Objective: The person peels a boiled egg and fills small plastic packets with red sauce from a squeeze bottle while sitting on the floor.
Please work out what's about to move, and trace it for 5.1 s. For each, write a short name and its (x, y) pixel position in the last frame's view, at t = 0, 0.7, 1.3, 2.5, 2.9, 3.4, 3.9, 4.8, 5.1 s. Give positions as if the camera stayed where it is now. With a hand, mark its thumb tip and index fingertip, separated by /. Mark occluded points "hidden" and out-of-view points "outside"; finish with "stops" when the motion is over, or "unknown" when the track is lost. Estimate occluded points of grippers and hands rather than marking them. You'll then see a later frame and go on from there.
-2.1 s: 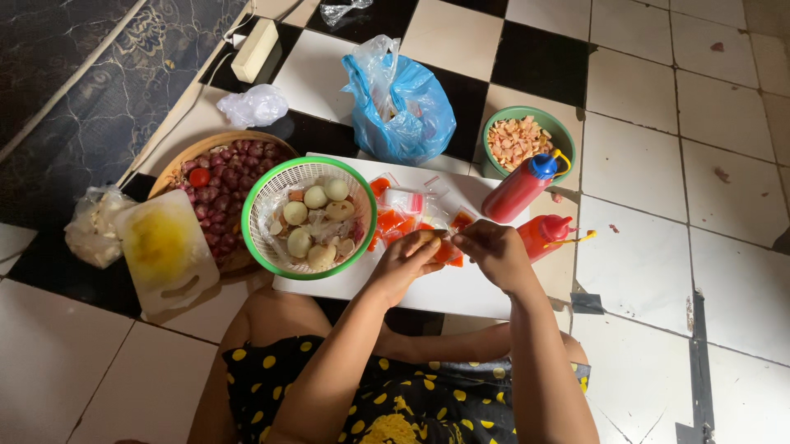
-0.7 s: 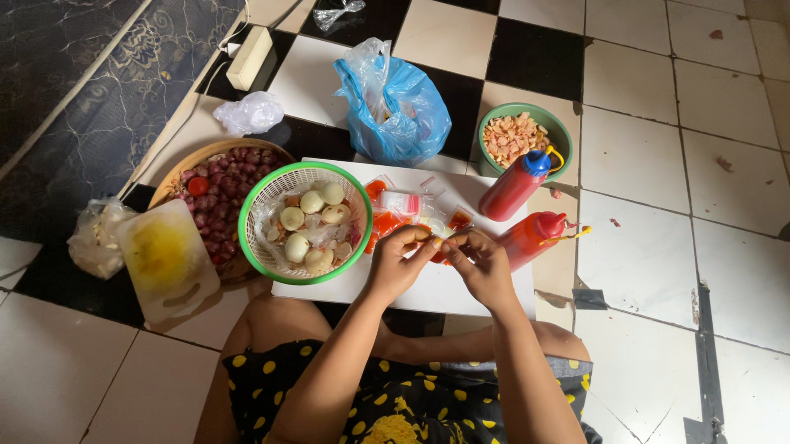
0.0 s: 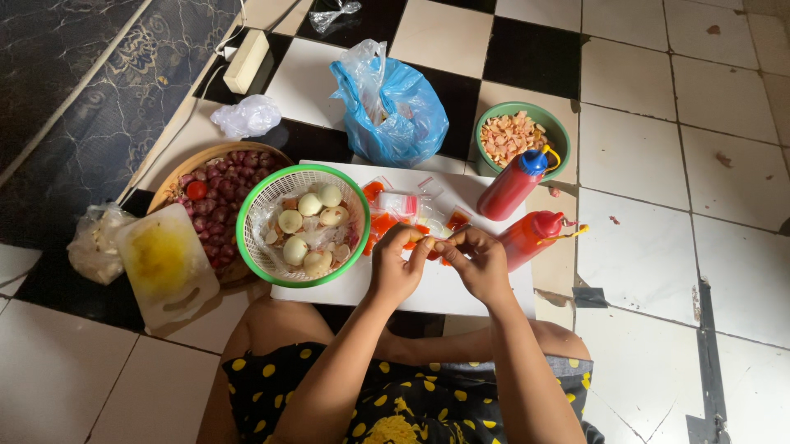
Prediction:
small clear plastic sauce packet: (437, 252) (434, 254) (436, 264) (451, 249) (453, 254) hidden hidden hidden hidden
small clear plastic sauce packet: hidden hidden hidden hidden hidden (420, 228) (424, 233) (429, 236) (430, 241)
left hand: (430, 239)/(425, 246) (428, 247)/(422, 250) (437, 261)/(431, 260) (421, 230)/(419, 215) (436, 228)/(428, 224) (432, 226)/(415, 218) (418, 215)/(413, 219) (429, 234)/(425, 226) (429, 242)/(428, 238)
right hand: (435, 248)/(443, 250) (436, 254)/(440, 254) (440, 258)/(442, 260) (452, 245)/(456, 235) (458, 239)/(458, 235) (459, 241)/(460, 237) (427, 227)/(428, 226) (421, 244)/(426, 247) (433, 233)/(434, 240)

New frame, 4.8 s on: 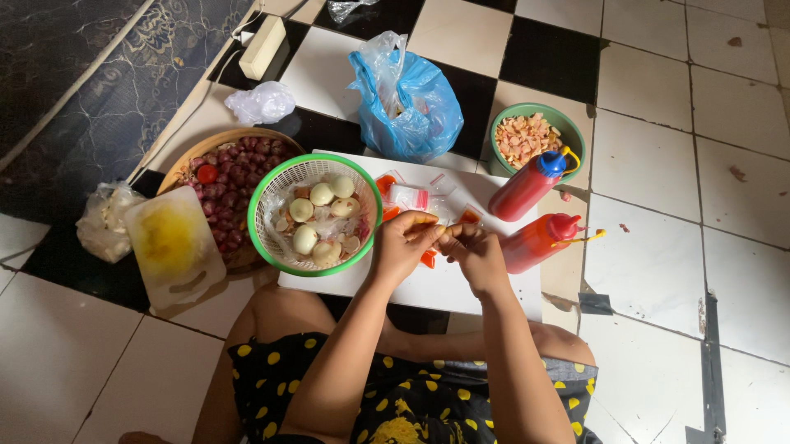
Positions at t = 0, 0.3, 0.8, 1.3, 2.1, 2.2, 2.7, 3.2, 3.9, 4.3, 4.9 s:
small clear plastic sauce packet: (442, 231) (443, 236) (445, 232) (445, 228) (452, 233) (450, 233) (454, 231) (455, 236) (454, 243) (455, 234) (450, 239)
left hand: (442, 229)/(438, 220) (441, 237)/(440, 233) (445, 237)/(436, 253) (441, 234)/(435, 246) (450, 241)/(444, 252) (448, 240)/(441, 251) (454, 250)/(457, 214) (464, 248)/(460, 225) (465, 256)/(466, 233) (465, 245)/(457, 223) (462, 248)/(457, 226)
right hand: (433, 239)/(438, 242) (446, 228)/(446, 235) (447, 231)/(448, 237) (453, 232)/(456, 232) (455, 240)/(460, 233) (459, 237)/(460, 234) (462, 237)/(465, 231) (465, 235)/(469, 228) (463, 243)/(468, 230) (556, 271)/(513, 264) (553, 242)/(523, 240)

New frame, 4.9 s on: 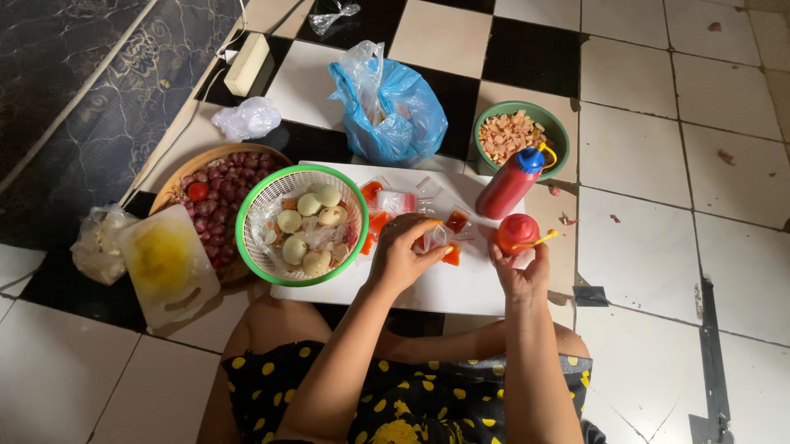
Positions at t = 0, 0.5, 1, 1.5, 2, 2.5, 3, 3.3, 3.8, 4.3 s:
red squeeze bottle with red cap: (516, 237) (526, 189) (500, 194) (485, 200) (490, 200) (499, 201) (521, 215) (492, 233) (511, 233) (515, 225)
small clear plastic sauce packet: (433, 239) (417, 238) (411, 241) (415, 243) (416, 242) (417, 241) (406, 236) (407, 226) (427, 227) (430, 230)
left hand: (446, 247)/(439, 226) (430, 247)/(422, 223) (429, 250)/(416, 223) (434, 249)/(421, 223) (435, 248)/(423, 222) (434, 251)/(422, 222) (427, 244)/(416, 217) (402, 227)/(416, 209) (426, 232)/(433, 217) (451, 242)/(437, 210)
right hand: (539, 236)/(510, 236) (526, 189)/(550, 173) (482, 203)/(555, 179) (469, 206)/(551, 177) (474, 204)/(549, 180) (480, 204)/(556, 184) (532, 200)/(546, 192) (516, 223)/(496, 223) (523, 229)/(481, 232) (469, 226)/(461, 224)

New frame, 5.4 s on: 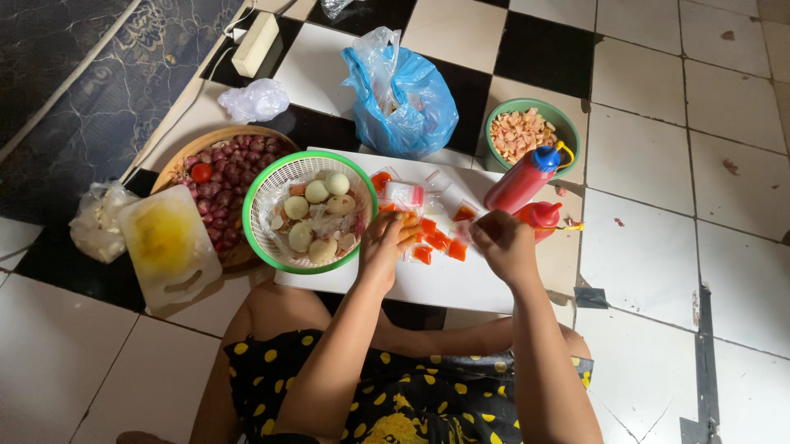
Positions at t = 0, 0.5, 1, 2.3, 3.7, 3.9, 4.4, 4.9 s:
red squeeze bottle with red cap: (533, 223) (533, 223) (533, 223) (533, 223) (533, 223) (533, 223) (516, 231) (538, 205)
small clear plastic sauce packet: (467, 232) (437, 260) (437, 237) (441, 236) (446, 239) (437, 236) (433, 234) (424, 240)
left hand: (401, 211)/(405, 214) (368, 198)/(372, 196) (447, 259)/(444, 215) (454, 247)/(446, 217) (463, 248)/(455, 226) (459, 244)/(447, 218) (453, 245)/(444, 222) (438, 249)/(429, 223)
right hand: (473, 231)/(474, 229) (453, 250)/(453, 246) (450, 229)/(453, 227) (454, 233)/(456, 229) (495, 235)/(487, 247) (535, 256)/(492, 254) (534, 230)/(496, 232) (552, 212)/(559, 193)

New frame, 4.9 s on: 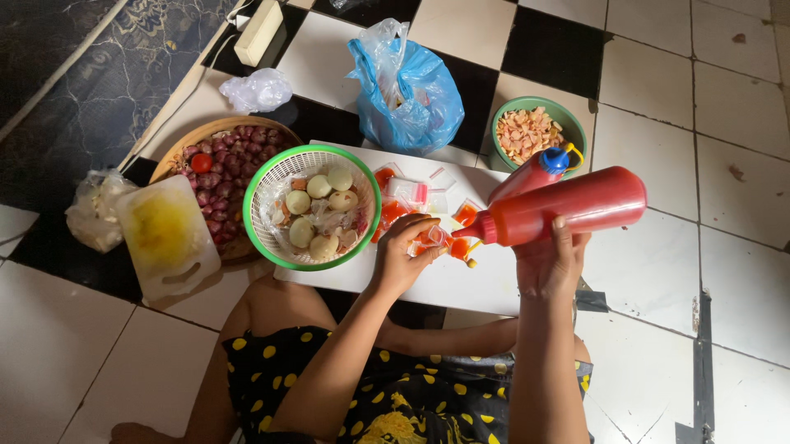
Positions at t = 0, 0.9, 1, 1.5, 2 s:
red squeeze bottle with red cap: (558, 208) (533, 203) (535, 203) (538, 204) (547, 207)
right hand: (564, 214)/(571, 195) (501, 214)/(609, 198) (498, 216)/(607, 198) (502, 217)/(610, 201) (512, 214)/(615, 208)

